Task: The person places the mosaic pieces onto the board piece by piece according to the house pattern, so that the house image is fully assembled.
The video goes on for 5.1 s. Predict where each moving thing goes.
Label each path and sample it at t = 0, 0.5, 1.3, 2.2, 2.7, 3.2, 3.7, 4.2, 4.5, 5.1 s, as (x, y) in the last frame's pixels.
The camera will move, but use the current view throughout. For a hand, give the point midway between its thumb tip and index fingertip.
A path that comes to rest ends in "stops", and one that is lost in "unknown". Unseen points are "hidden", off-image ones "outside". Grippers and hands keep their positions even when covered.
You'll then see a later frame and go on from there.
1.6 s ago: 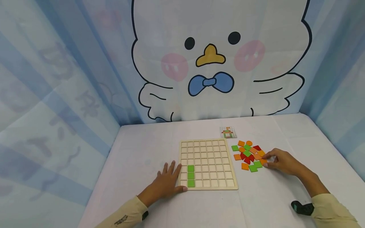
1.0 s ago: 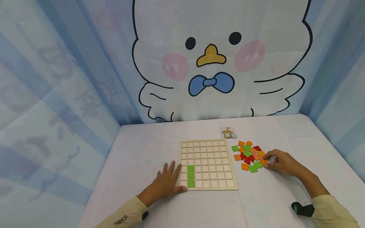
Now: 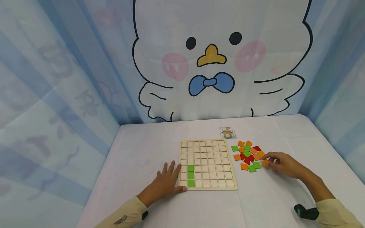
orange square tile: (265, 163) (263, 163) (251, 162) (235, 164) (223, 171) (211, 177) (202, 181) (199, 182) stops
right hand: (263, 162) (260, 163) (250, 162) (236, 163) (225, 170) (213, 176) (203, 180) stops

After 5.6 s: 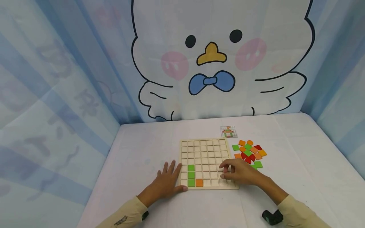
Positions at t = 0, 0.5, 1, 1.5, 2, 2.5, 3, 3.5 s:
right hand: (221, 173) (237, 167) (243, 165) stops

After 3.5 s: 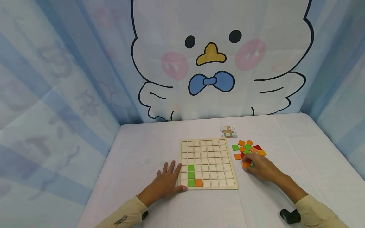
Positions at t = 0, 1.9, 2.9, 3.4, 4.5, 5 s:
orange square tile: (246, 165) (219, 174) (210, 182) stops
right hand: (243, 166) (219, 173) (210, 181) stops

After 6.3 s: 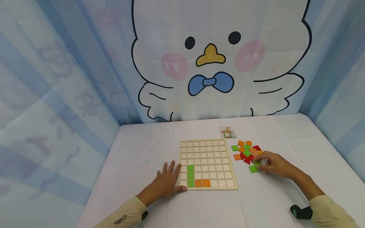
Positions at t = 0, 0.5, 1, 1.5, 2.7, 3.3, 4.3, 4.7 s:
green square tile: (257, 165) (258, 164) (259, 164) (259, 163) (237, 168) (223, 176) (214, 182) (214, 183)
right hand: (255, 164) (255, 165) (256, 165) (255, 165) (237, 168) (223, 177) (214, 183) (216, 183)

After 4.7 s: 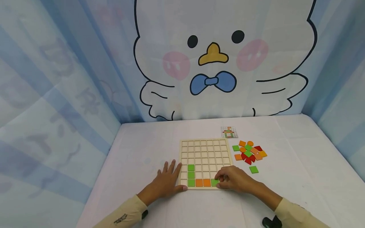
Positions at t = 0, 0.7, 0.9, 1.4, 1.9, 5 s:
green square tile: (254, 169) (254, 169) (254, 169) (255, 168) (255, 168) (214, 176)
right hand: (216, 183) (235, 170) (248, 167) (253, 169) (254, 167) (215, 174)

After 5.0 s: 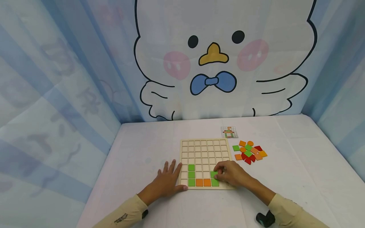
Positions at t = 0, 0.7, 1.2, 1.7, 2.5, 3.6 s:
green square tile: (236, 148) (236, 148) (236, 148) (236, 147) (235, 148) (227, 154)
right hand: (215, 174) (220, 164) (235, 147) (235, 147) (233, 147) (228, 154)

